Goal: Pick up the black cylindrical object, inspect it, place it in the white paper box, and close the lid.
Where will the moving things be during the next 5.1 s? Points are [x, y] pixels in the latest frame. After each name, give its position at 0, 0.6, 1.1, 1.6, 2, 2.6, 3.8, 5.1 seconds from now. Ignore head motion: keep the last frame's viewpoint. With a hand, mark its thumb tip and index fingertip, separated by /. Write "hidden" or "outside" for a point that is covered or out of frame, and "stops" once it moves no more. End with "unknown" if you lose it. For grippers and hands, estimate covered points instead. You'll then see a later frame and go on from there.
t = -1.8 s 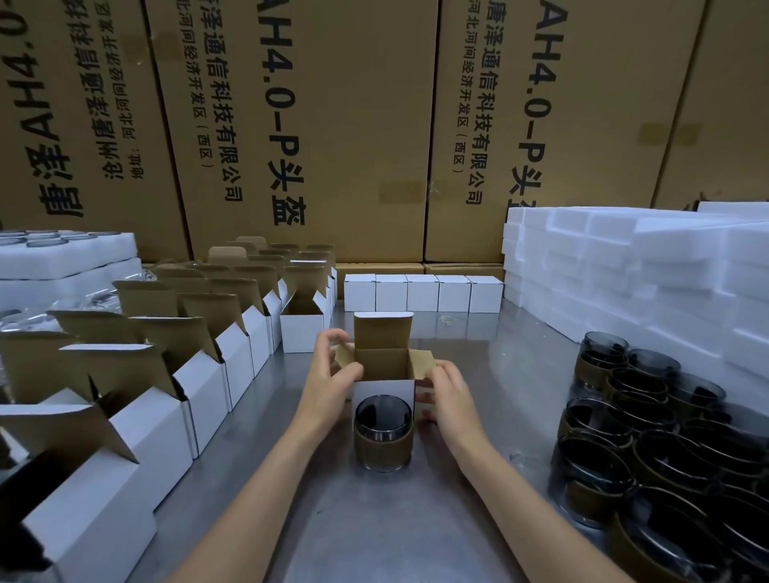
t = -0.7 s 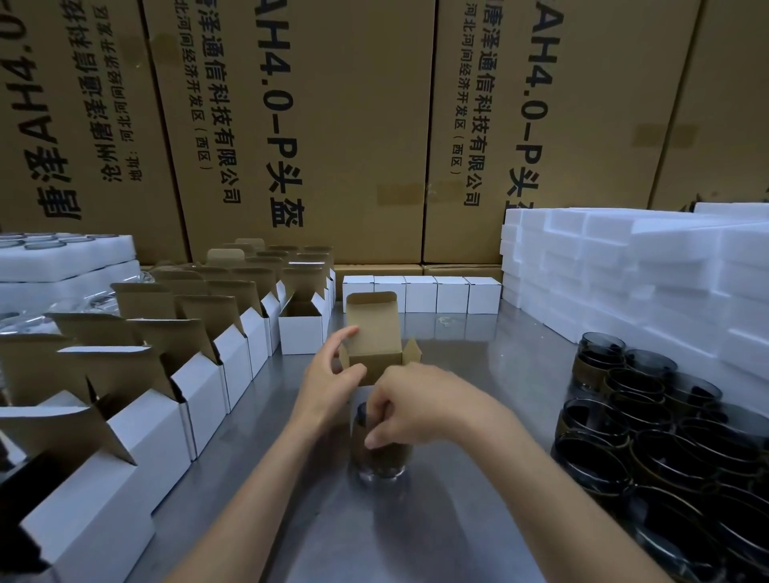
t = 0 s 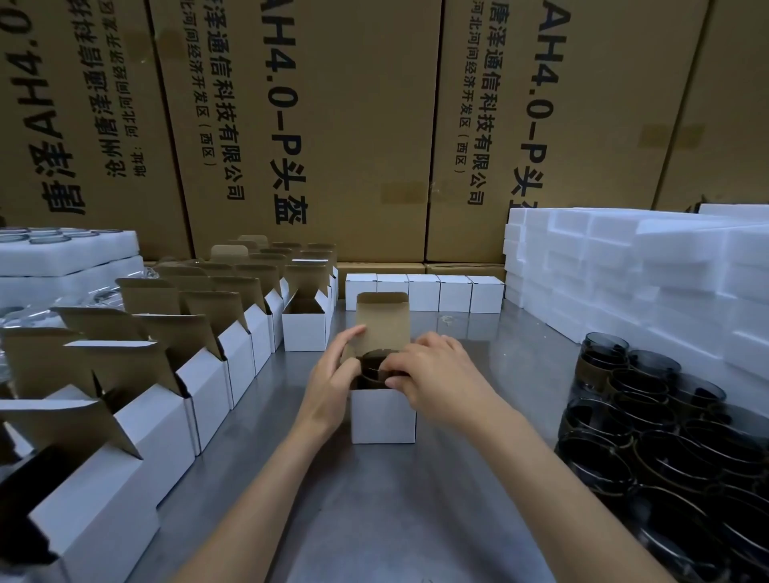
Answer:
white paper box: [383, 409] [383, 407] [384, 409] [386, 412] [386, 412] [384, 414] [372, 323] [361, 303]
left hand: [358, 363]/[371, 328] [350, 331]/[350, 313] [372, 377]/[393, 362] [374, 392]/[388, 359] [377, 392]/[388, 361] [375, 393]/[388, 364] [364, 338]/[354, 317] [370, 321]/[349, 300]
right hand: [385, 368]/[374, 363] [419, 354]/[423, 338] [406, 366]/[387, 359] [392, 365]/[388, 357] [391, 366]/[387, 357] [391, 380]/[387, 357] [378, 328]/[390, 316] [384, 319]/[385, 306]

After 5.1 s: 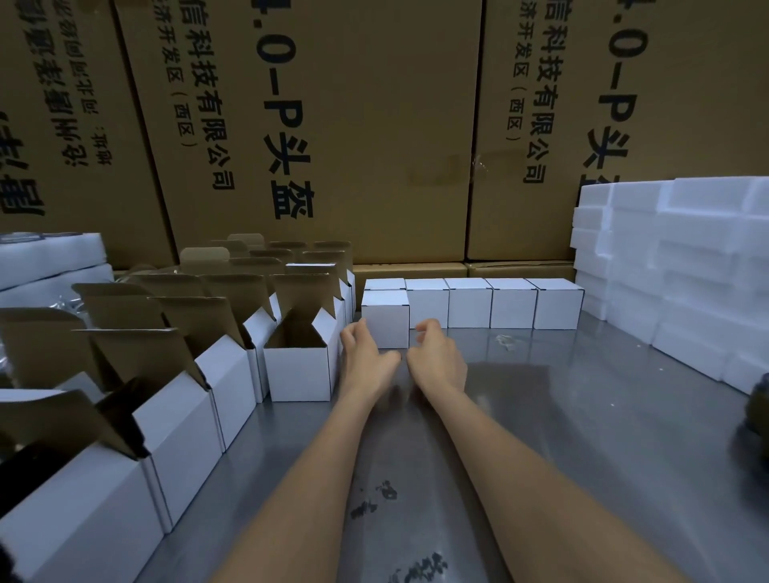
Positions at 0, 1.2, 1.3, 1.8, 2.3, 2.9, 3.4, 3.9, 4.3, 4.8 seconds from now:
left hand: [399, 348]/[369, 318] [416, 575]/[443, 571] [416, 576]/[443, 569] [422, 575]/[446, 567] outside/[415, 469] outside/[471, 486] outside/[470, 499] outside/[455, 470] outside/[458, 526] [464, 579]/[447, 538]
right hand: [418, 346]/[420, 326] [597, 520]/[653, 463] [645, 537]/[694, 485] [532, 546]/[534, 499] [441, 563]/[511, 445] outside/[489, 502] outside/[489, 505] [469, 549]/[479, 479] [524, 561]/[459, 537] [489, 554]/[440, 580]

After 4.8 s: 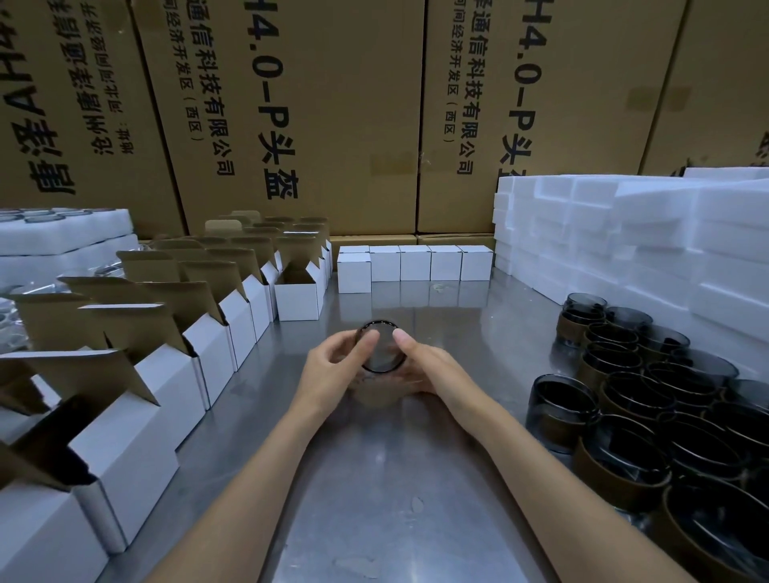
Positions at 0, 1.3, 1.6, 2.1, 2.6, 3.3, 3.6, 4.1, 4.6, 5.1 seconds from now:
dark glass cup with brown sleeve: [381, 346] [390, 351] [395, 349] [393, 350] [394, 351] [388, 366] [387, 379] [386, 379] [382, 390] [382, 398]
white paper box: [299, 295] [299, 295] [299, 295] [299, 295] [299, 295] [299, 295] [299, 295] [303, 278] [334, 283] [393, 319]
left hand: [378, 334]/[377, 341] [385, 375]/[384, 329] [389, 378]/[389, 322] [388, 379]/[386, 324] [386, 380]/[387, 327] [382, 392]/[376, 357] [349, 364]/[356, 343] [337, 288]/[326, 278] [368, 289]/[366, 290] [380, 284]/[391, 286]
right hand: [390, 333]/[375, 361] [383, 378]/[404, 312] [384, 378]/[400, 325] [383, 380]/[401, 329] [381, 381]/[397, 329] [384, 379]/[391, 354] [395, 346]/[392, 351] [396, 341]/[392, 350] [393, 340]/[388, 356] [412, 330]/[421, 319]

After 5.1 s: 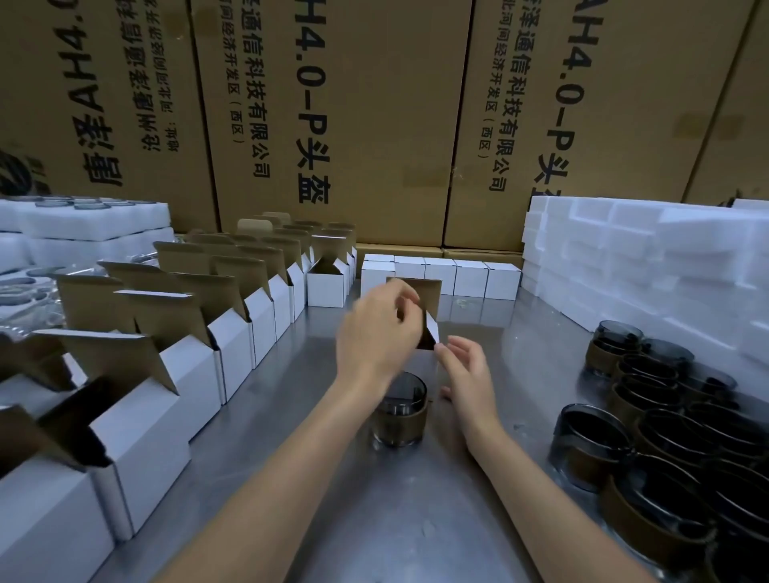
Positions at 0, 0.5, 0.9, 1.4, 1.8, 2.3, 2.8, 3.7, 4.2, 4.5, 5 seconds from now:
dark glass cup with brown sleeve: [399, 410] [399, 410] [399, 410] [399, 410] [393, 418] [411, 319] [399, 353] hidden hidden hidden hidden
white paper box: [417, 331] [411, 355] [410, 360] [407, 360] [404, 357] [409, 379] [406, 383] [407, 378] [406, 378] [406, 378] [397, 371]
left hand: [406, 294]/[417, 296] [397, 321]/[384, 309] [374, 334]/[397, 318] [375, 332]/[391, 307] [376, 331]/[392, 306] [374, 330]/[392, 305] [377, 333]/[395, 305] [385, 345]/[404, 342] [406, 349]/[405, 338] [396, 344]/[403, 345] [355, 305]/[380, 313]
right hand: [434, 343]/[444, 333] [433, 329]/[432, 338] [444, 343]/[430, 355] [442, 326]/[454, 320] [369, 405]/[383, 405] [412, 324]/[417, 319] [409, 342]/[402, 352] [436, 344]/[425, 336] [423, 339]/[427, 331] [416, 355]/[424, 336] [372, 378]/[391, 350]

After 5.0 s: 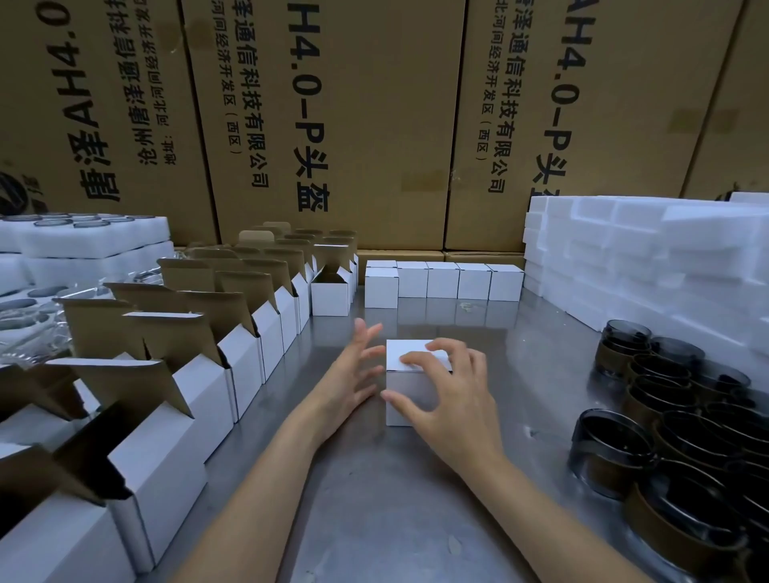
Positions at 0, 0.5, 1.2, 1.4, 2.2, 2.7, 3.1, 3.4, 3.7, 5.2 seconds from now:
white paper box: [412, 382] [430, 319] [415, 286] stops
dark glass cup with brown sleeve: [619, 356] [619, 356] [619, 356] [619, 356] [619, 356] [619, 356] [617, 353] [614, 361] [514, 357] [419, 373]
left hand: [367, 317]/[390, 323] [389, 319]/[383, 313] [388, 301]/[359, 286] [388, 301]/[366, 287] [388, 329]/[403, 315] [389, 368]/[406, 354] [390, 382]/[410, 372] [392, 379]/[410, 371] [392, 378]/[410, 370] [427, 402]/[417, 350]
right hand: [386, 390]/[403, 360] [428, 322]/[429, 303] [432, 302]/[416, 276] [429, 301]/[415, 276] [430, 327]/[433, 318] [448, 367]/[449, 357] [569, 348]/[577, 338] [593, 356]/[592, 348] [526, 344]/[516, 345] [415, 404]/[429, 352]

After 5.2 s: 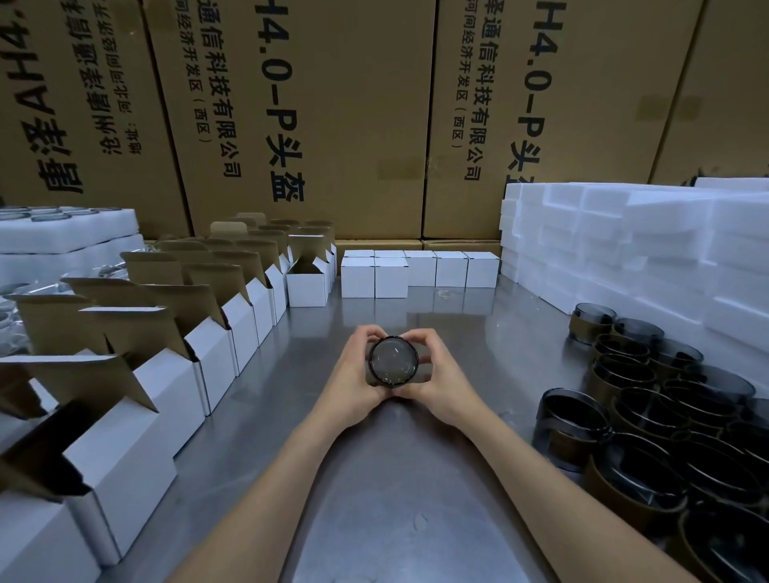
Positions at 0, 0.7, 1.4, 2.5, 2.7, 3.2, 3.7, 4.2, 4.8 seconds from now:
dark glass cup with brown sleeve: [393, 361] [400, 342] [389, 343] [399, 353] stops
left hand: [400, 388]/[389, 338] [405, 371]/[389, 318] [376, 327]/[377, 359] [390, 380]/[386, 333] [393, 382]/[391, 325] [388, 377]/[388, 322] [388, 373]/[391, 324] [389, 375]/[388, 327] [389, 382]/[384, 334]
right hand: [388, 390]/[401, 340] [406, 335]/[402, 347] [389, 343]/[379, 381] [395, 384]/[406, 328] [405, 379]/[411, 331] [408, 373]/[407, 327] [399, 370]/[405, 323] [388, 377]/[404, 321] [378, 381]/[403, 326]

